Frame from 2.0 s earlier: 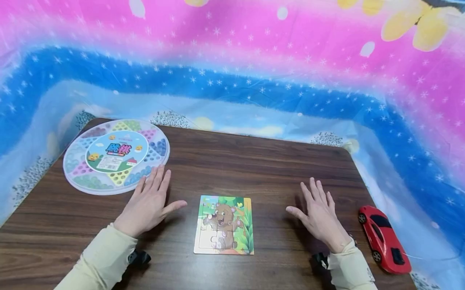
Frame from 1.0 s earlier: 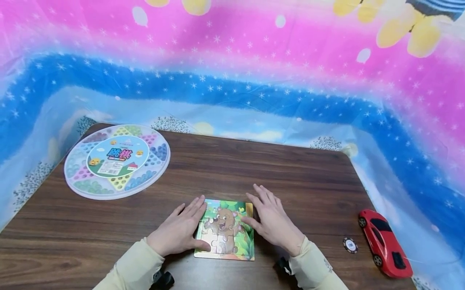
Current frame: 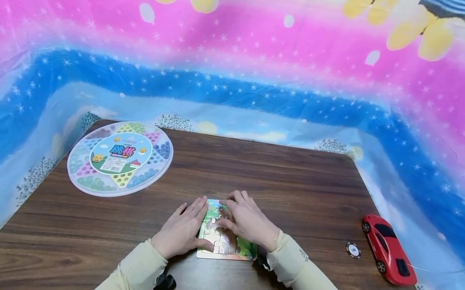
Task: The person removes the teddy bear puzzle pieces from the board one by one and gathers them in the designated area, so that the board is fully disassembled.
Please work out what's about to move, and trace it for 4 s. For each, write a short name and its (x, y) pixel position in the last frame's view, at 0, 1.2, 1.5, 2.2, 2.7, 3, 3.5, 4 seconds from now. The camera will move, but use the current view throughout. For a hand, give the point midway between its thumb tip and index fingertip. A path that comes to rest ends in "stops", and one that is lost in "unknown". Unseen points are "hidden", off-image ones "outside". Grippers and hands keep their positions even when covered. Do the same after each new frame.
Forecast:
left hand: (209, 221) (209, 223) (209, 225) (208, 231) stops

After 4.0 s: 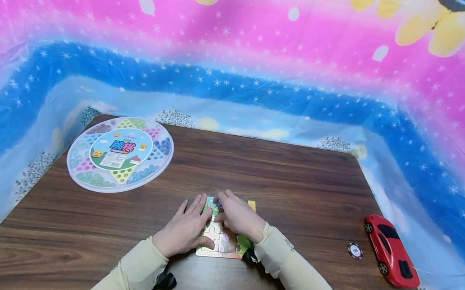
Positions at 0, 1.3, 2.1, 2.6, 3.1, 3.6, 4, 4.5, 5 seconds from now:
blue and green corner puzzle piece: (214, 205) (215, 205) (224, 201) (260, 198) (272, 208) (274, 211) stops
right hand: (210, 206) (212, 205) (221, 196) (255, 193) (267, 202) (269, 204) stops

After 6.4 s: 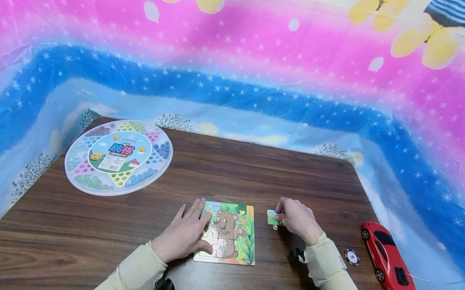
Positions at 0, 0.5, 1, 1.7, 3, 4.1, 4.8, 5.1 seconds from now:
right hand: (270, 212) (268, 210) (249, 207) (230, 211) stops

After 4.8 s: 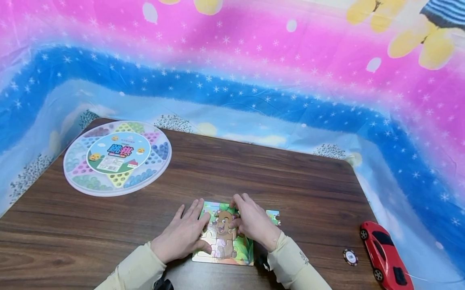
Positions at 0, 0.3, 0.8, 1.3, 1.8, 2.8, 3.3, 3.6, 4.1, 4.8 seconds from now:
green and brown bear-head puzzle piece: (227, 211) (227, 211) (227, 212) (225, 213) (228, 213) (292, 209) (295, 217) (294, 217) stops
right hand: (228, 212) (226, 210) (223, 211) (221, 210) (220, 207) (285, 200) (288, 208) stops

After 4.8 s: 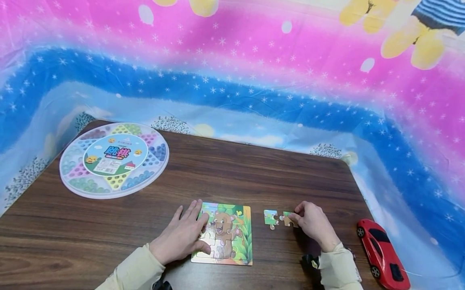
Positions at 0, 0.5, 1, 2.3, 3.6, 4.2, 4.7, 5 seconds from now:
right hand: (285, 211) (283, 212) (282, 209) (245, 210) (237, 213) stops

